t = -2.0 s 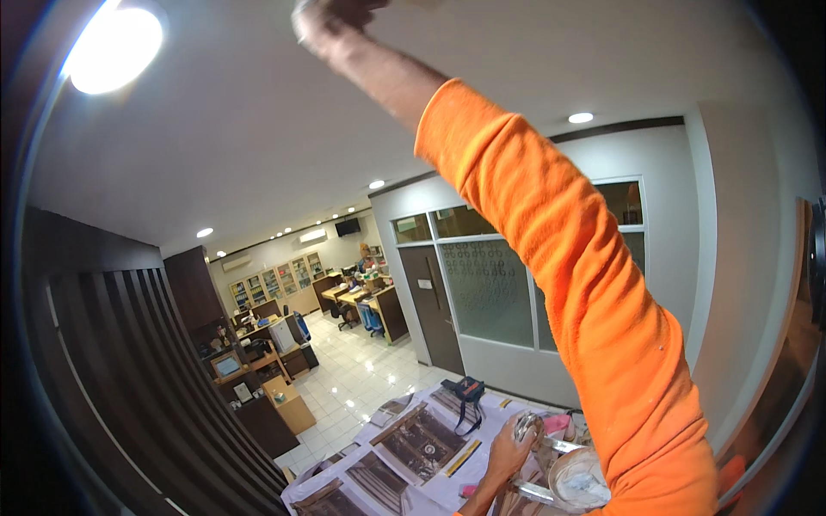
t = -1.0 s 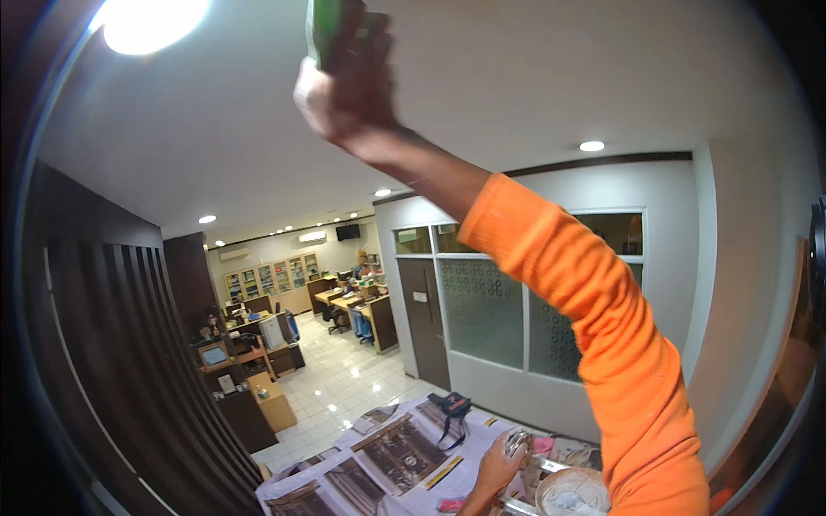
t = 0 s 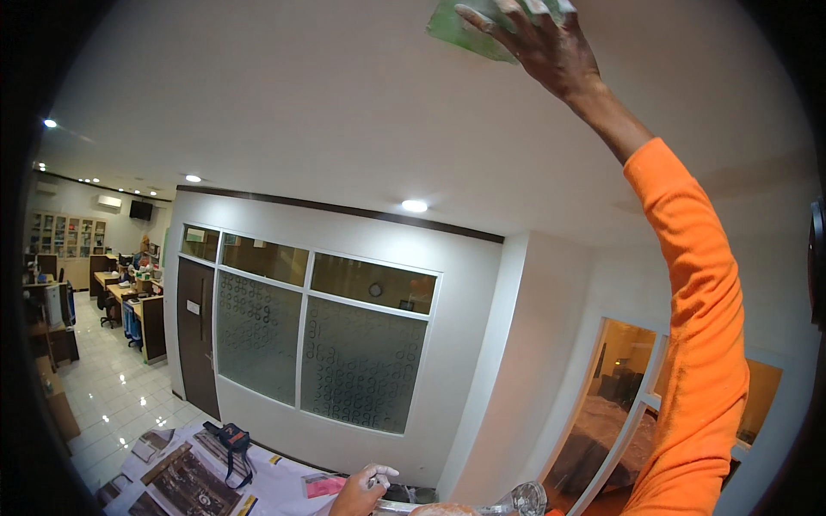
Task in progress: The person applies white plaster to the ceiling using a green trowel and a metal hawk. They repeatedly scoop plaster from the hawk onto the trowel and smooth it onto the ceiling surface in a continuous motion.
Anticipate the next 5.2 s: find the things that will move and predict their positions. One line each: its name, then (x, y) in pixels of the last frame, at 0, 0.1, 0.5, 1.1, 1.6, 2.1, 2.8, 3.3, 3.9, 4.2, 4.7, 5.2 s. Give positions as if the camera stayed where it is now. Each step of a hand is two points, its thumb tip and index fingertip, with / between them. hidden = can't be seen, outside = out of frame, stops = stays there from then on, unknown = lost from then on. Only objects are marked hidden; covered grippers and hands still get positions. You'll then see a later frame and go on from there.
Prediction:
green plastic trowel: (480, 26) (488, 24) (533, 27) (476, 42) (456, 15) (465, 96) outside (486, 40) (452, 59) (467, 109) (505, 97) (490, 76)
right hand: (525, 26)/(472, 5) (526, 21)/(476, 4) (574, 59)/(528, 11) (477, 54)/(461, 15) (488, 18)/outside (450, 114)/(445, 80) outside (470, 59)/(453, 17) (482, 47)/(464, 12) (456, 128)/(439, 96) (510, 120)/(476, 103) (470, 42)/(439, 9)

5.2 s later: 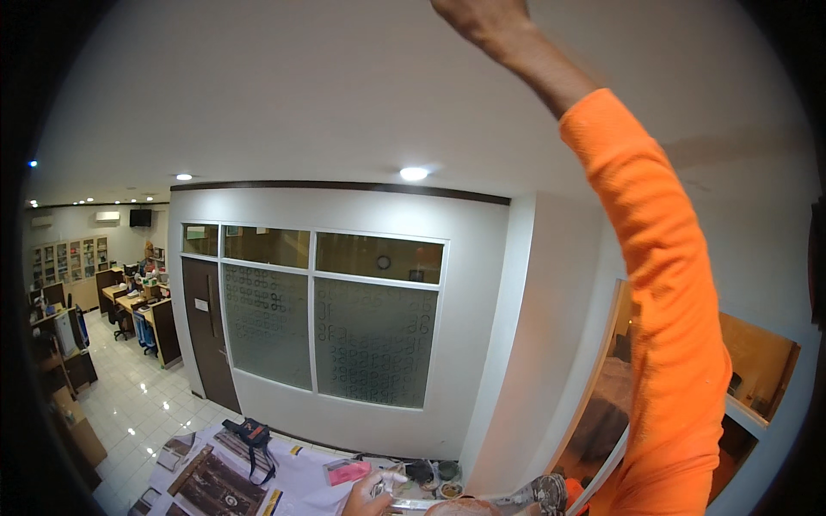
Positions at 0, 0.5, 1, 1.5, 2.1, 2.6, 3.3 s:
green plastic trowel: (479, 13) outside (530, 52) outside (467, 37) (449, 79) (470, 82)
right hand: outside (454, 1)/outside (531, 90)/(534, 35) (588, 32)/outside (456, 56)/(447, 19) (471, 67)/(461, 61) (491, 85)/(479, 73)

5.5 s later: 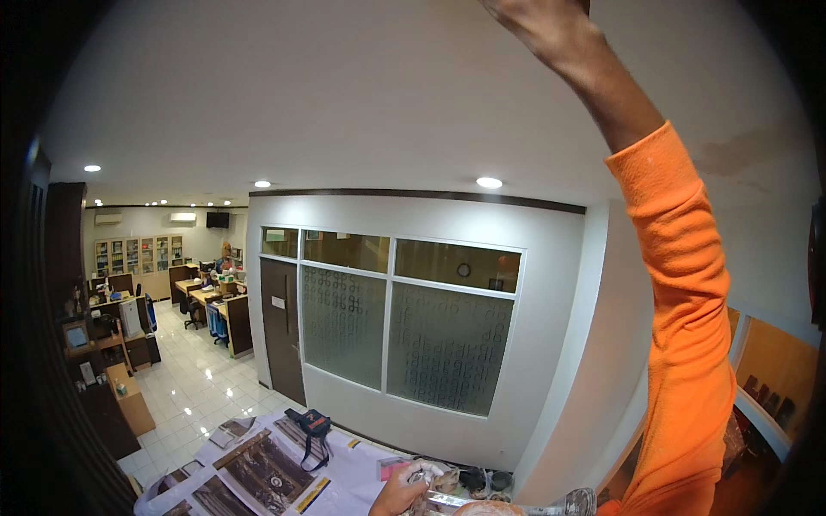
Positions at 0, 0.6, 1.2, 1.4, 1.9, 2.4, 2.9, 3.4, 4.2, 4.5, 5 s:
green plastic trowel: hidden (501, 99) (477, 60) (443, 41) (449, 77) (460, 57) (472, 35) (493, 113) (517, 90) (490, 98) hidden
right hand: outside (501, 122)/(485, 84) (439, 78)/(489, 55) (415, 68)/(463, 33) (436, 66)/(454, 63) unknown

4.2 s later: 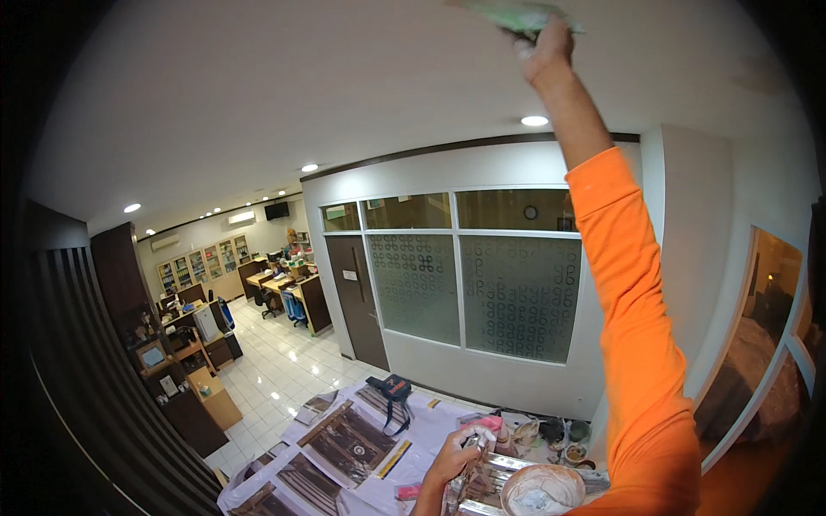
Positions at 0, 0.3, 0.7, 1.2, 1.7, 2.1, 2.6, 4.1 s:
green plastic trowel: (519, 17) (494, 32) hidden hidden hidden (554, 59) (597, 261) (556, 442)
left hand: (483, 449)/(491, 441) (484, 446)/(493, 437) (488, 444)/(493, 439) (489, 448)/(499, 439) (485, 454)/(497, 441) (488, 447)/(497, 437) (494, 444)/(497, 430) (544, 463)/(542, 460)
right hand: (540, 12)/(533, 5) (493, 23)/(496, 18) outside unknown

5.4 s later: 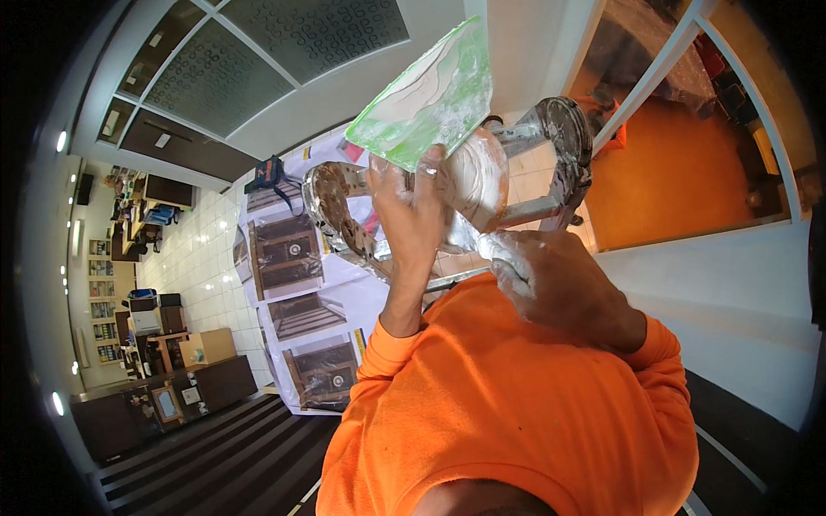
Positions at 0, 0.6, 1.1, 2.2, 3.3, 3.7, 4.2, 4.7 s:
green plastic trowel: (430, 101) (391, 121) (379, 113) (415, 155) (325, 133) (349, 154) (380, 148) (361, 152)
metal putty knife: (475, 240) (537, 154) (500, 159) (475, 128) (450, 129) (439, 136) (446, 99) (466, 109)
left hand: (434, 154)/(423, 141) (396, 152)/(398, 149) (377, 142)/(378, 137) (345, 137)/(373, 114) (287, 153)/(274, 144) (338, 175)/(314, 174) (306, 143)/(318, 121) (285, 153)/(300, 126)
right hand: (504, 267)/(508, 250) (611, 184)/(580, 175) (570, 179)/(550, 200) (513, 178)/(515, 138) (521, 179)/(505, 147) (513, 174)/(492, 138) (506, 158)/(514, 112) (533, 158)/(533, 123)

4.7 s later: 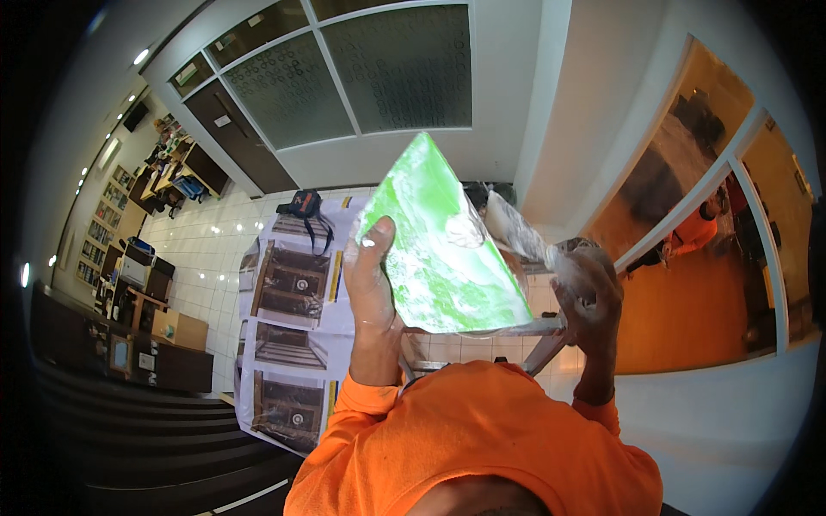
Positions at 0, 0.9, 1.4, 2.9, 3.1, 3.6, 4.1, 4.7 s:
green plastic trowel: (436, 243) (437, 164) (393, 33) hidden hidden hidden hidden hidden
metal putty knife: (520, 233) (491, 301) stops
left hand: (381, 219)/(393, 199) (380, 196)/(389, 173) (358, 148)/(331, 117) (393, 269)/(374, 265) (391, 269)/(373, 265) (394, 267)/(375, 261) (391, 270)/(371, 266) (391, 271)/(373, 269)
right hand: (557, 285)/(565, 258) (520, 313)/(531, 235) (472, 50)/(438, 34) unknown

